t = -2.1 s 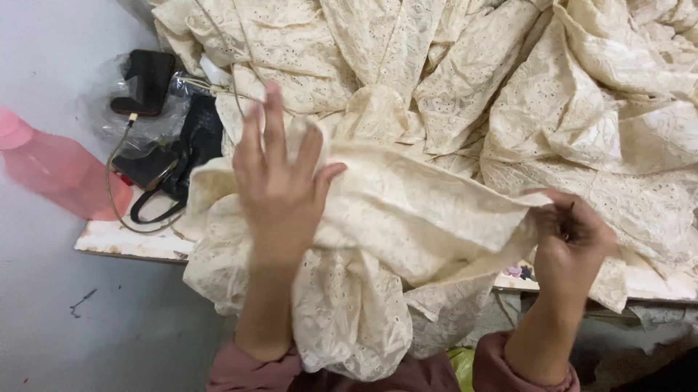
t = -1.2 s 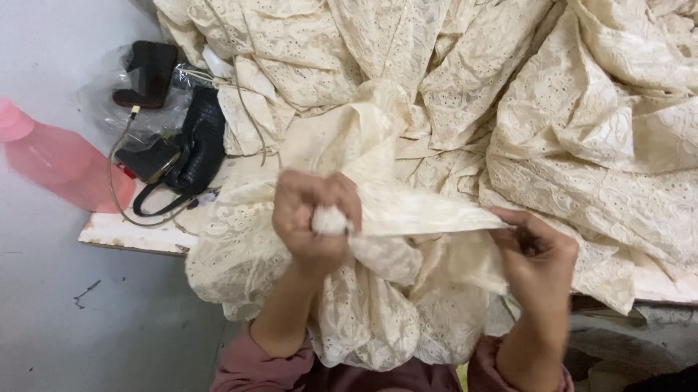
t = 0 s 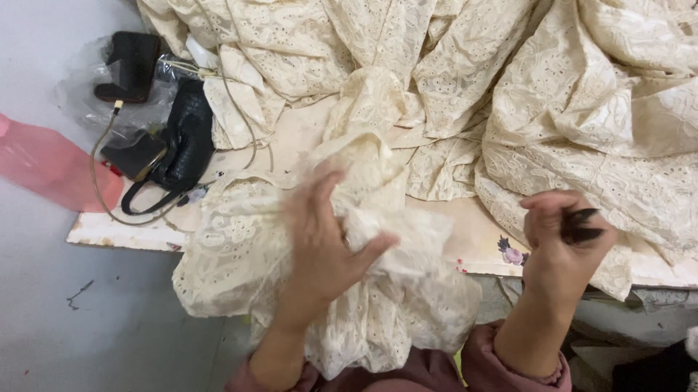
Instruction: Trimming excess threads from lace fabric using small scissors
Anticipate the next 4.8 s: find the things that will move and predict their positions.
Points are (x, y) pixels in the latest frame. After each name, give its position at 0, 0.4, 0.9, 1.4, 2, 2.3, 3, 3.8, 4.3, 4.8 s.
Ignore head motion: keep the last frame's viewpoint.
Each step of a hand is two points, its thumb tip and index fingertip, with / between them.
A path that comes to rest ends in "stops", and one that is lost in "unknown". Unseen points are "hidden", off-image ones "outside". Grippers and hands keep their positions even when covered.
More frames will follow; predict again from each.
small black thread snips: (578, 225) (493, 202) (521, 139) (484, 253) (479, 216) (495, 229) (455, 228) (480, 230) (450, 296) (471, 329)
cream lace garment: (344, 256) (385, 294) (418, 279) (418, 310) (418, 310) (418, 310) (418, 310) (418, 310) (405, 327) (485, 367)
cream lace garment: (589, 131) (589, 131) (629, 125) (494, 127) (401, 133) (454, 191) (433, 185) (382, 189) (384, 212) (384, 212)
left hand: (391, 233)/(350, 185) (463, 373)/(490, 345) (450, 323)/(461, 310) (293, 80)/(314, 89) (169, 65)/(188, 66) (396, 249)/(395, 149) (386, 198)/(392, 176) (392, 269)/(374, 274) (407, 354)/(375, 285) outside
right hand: (544, 204)/(525, 218) (457, 195)/(446, 183) (531, 150)/(527, 126) (441, 221)/(469, 186) (466, 206)/(482, 195) (481, 205)/(476, 210) (422, 220)/(427, 200) (442, 210)/(444, 205) (421, 285)/(419, 266) (494, 333)/(449, 288)

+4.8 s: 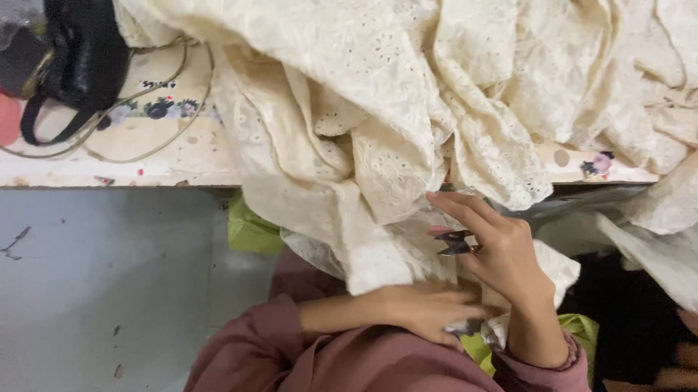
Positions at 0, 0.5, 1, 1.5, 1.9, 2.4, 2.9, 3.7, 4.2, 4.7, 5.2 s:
small black thread snips: (456, 242) (463, 177) (503, 42) outside outside outside outside outside outside (508, 129) (413, 62)
cream lace garment: (469, 278) (438, 237) stops
cream lace garment: (360, 120) (342, 92) (354, 25) outside outside (430, 26) (398, 23) (418, 11) outside (402, 24) (365, 65)
left hand: (463, 332)/(497, 308) (275, 100)/(271, 88) (367, 136)/(359, 22) (340, 76)/outside outside (331, 55)/outside outside (325, 91)/(323, 15) outside (268, 59)/(217, 11) (370, 169)/(380, 150)
right hand: (481, 243)/(433, 199) (433, 165)/(454, 126) (466, 23)/outside outside outside outside outside outside outside (512, 115)/(471, 96) (375, 89)/(381, 53)

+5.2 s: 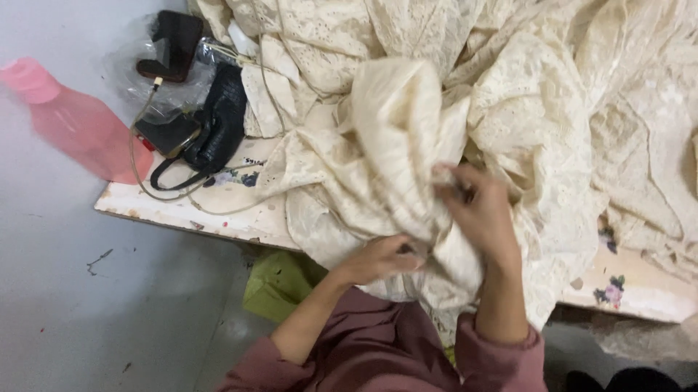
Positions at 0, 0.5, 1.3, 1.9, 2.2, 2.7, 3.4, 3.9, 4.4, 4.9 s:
small black thread snips: (462, 192) (521, 223) (612, 179) (532, 178) (623, 157) outside outside outside (518, 311) (535, 170)
cream lace garment: (425, 185) (427, 116) (410, 165) (428, 199) (460, 166) outside (453, 172) (491, 55) (417, 196) (400, 195)
left hand: (419, 260)/(425, 246) (429, 187)/(429, 171) (400, 335)/(435, 311) (448, 169)/(426, 91) (437, 100)/(447, 96) outside (478, 163)/(496, 60) outside (337, 196)/(335, 193) (331, 115)/(323, 102)
right hand: (432, 204)/(440, 181) (485, 207)/(487, 198) (572, 160)/(573, 166) (500, 169)/(508, 159) (558, 155)/(597, 130) outside (629, 81)/(638, 57) outside (494, 320)/(478, 281) (515, 158)/(519, 149)

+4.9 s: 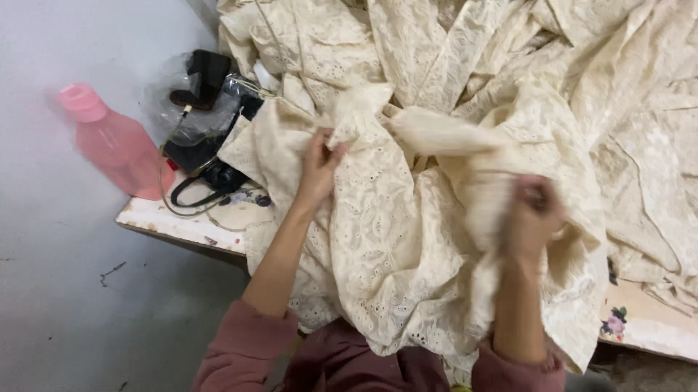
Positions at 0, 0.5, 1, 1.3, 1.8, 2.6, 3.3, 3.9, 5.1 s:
small black thread snips: (536, 198) (646, 316) (487, 253) (530, 255) (524, 263) (512, 282) (601, 294) (568, 307) (560, 331)
cream lace garment: (409, 218) (407, 230) (408, 212) (404, 238) (429, 234) (436, 223) (458, 230) (449, 238) (461, 231)
left hand: (347, 143)/(339, 132) (370, 176)/(375, 180) (290, 75)/(297, 61) (293, 109)/(253, 86) (381, 259)/(372, 243) (486, 245)/(474, 244) (405, 210)/(411, 215) (480, 268)/(495, 271) (470, 274)/(485, 278)
right hand: (517, 187)/(520, 179) (615, 283)/(627, 256) (468, 266)/(488, 221) (518, 251)/(516, 231) (523, 245)/(537, 242) (470, 258)/(496, 240) (591, 245)/(589, 251) (550, 254)/(555, 253) (518, 305)/(522, 301)

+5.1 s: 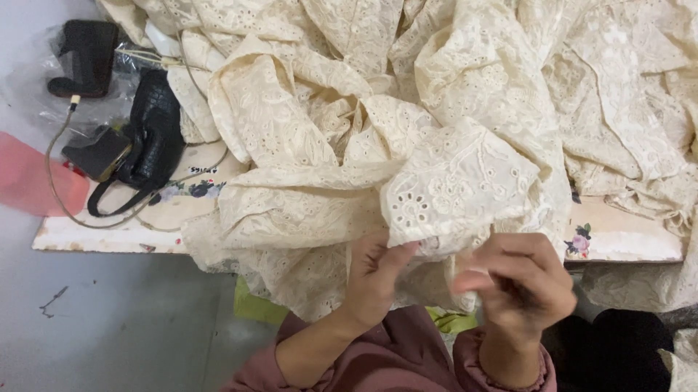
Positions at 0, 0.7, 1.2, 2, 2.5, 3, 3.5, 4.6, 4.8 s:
small black thread snips: (510, 292) (486, 273) (465, 270) (518, 264) (522, 247) (543, 267) (493, 265) (594, 292) (555, 287)
cream lace garment: (398, 196) (397, 205) (392, 204) (389, 204) (395, 199) (397, 203) (398, 202) (397, 210) (390, 206)
left hand: (415, 242)/(431, 243) (421, 258)/(418, 284) (421, 253)/(415, 279) (438, 263)/(432, 227) (437, 256)/(414, 230) (453, 262)/(434, 234) (452, 262)/(425, 234) (381, 273)/(361, 260) (344, 236)/(328, 236)
right hand: (466, 269)/(468, 266) (472, 279)/(490, 259) (459, 273)/(468, 261) (483, 253)/(467, 248) (485, 240)/(478, 235) (500, 254)/(496, 263) (468, 262)/(489, 247) (535, 296)/(524, 293) (508, 281)/(503, 267)

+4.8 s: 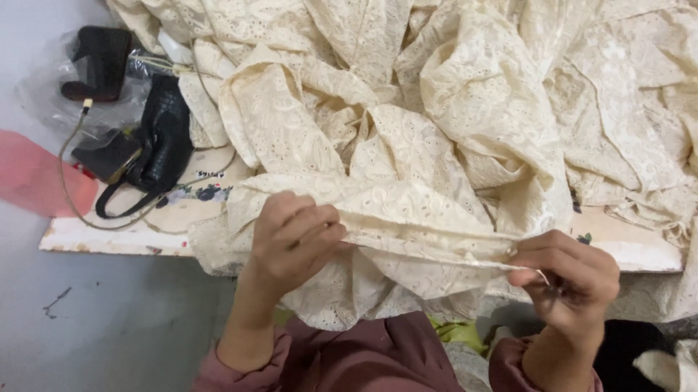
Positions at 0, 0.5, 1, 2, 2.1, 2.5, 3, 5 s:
small black thread snips: (558, 286) (531, 253) (510, 251) (493, 276) (494, 275) (510, 242) (559, 260) (606, 268)
cream lace garment: (398, 207) (389, 206) (384, 186) (394, 192) (394, 192) (393, 206) (393, 208) (378, 216)
left hand: (353, 235)/(337, 235) (360, 228)/(351, 234) (453, 217)/(456, 197) (325, 165)/(349, 165) (329, 168)/(352, 175) (366, 187)/(374, 199) (352, 215)/(360, 214) (340, 180)/(357, 206)
right hand: (512, 280)/(507, 267) (510, 215)/(530, 219) (509, 217)/(496, 210) (517, 218)/(505, 228) (522, 220)/(511, 222) (526, 209)/(524, 240) (530, 235)/(539, 240) (553, 228)/(573, 207)

